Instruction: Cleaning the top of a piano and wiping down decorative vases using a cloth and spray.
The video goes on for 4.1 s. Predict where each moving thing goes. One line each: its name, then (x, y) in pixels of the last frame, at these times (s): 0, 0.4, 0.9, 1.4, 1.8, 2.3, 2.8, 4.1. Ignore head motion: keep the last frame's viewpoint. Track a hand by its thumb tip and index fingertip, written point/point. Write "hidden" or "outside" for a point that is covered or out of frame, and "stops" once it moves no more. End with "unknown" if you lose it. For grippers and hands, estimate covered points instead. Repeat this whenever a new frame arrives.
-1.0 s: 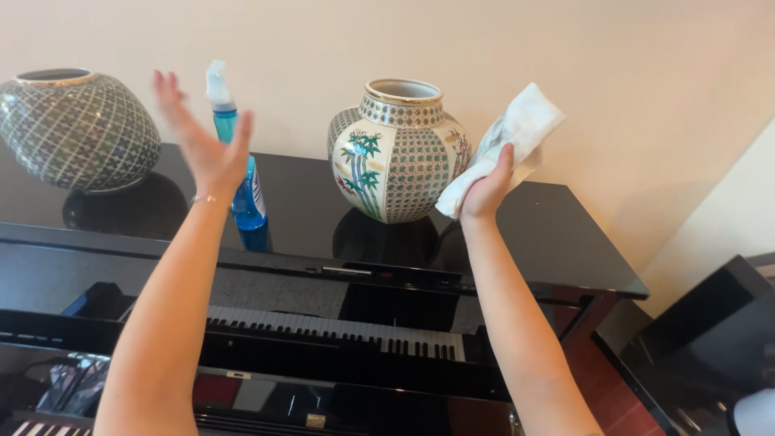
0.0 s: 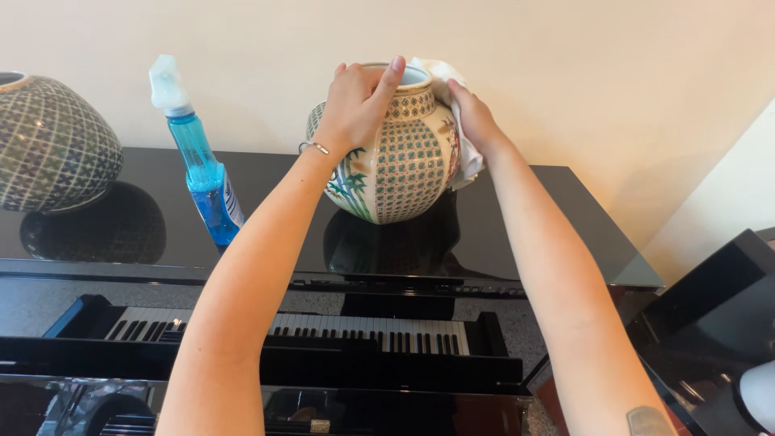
white cleaning cloth: (458, 119) (460, 134) (474, 139) (460, 145) (445, 136) (451, 116) (418, 117) (425, 126)
hexagonal porcelain vase with floral panels: (387, 145) (391, 151) (396, 149) (391, 153) (387, 154) (388, 151) (383, 156) (369, 152)
left hand: (397, 61)/(369, 109) (389, 62)/(372, 98) (428, 71)/(387, 111) (402, 61)/(372, 99) (397, 62)/(366, 97) (390, 64)/(363, 101) (373, 69)/(359, 102) (398, 97)/(372, 107)
right hand: (453, 80)/(434, 89) (449, 121)/(441, 114) (483, 133)/(467, 125) (444, 135)/(446, 126) (411, 170)/(416, 142) (455, 76)/(440, 88) (391, 81)/(404, 100) (386, 165)/(382, 141)

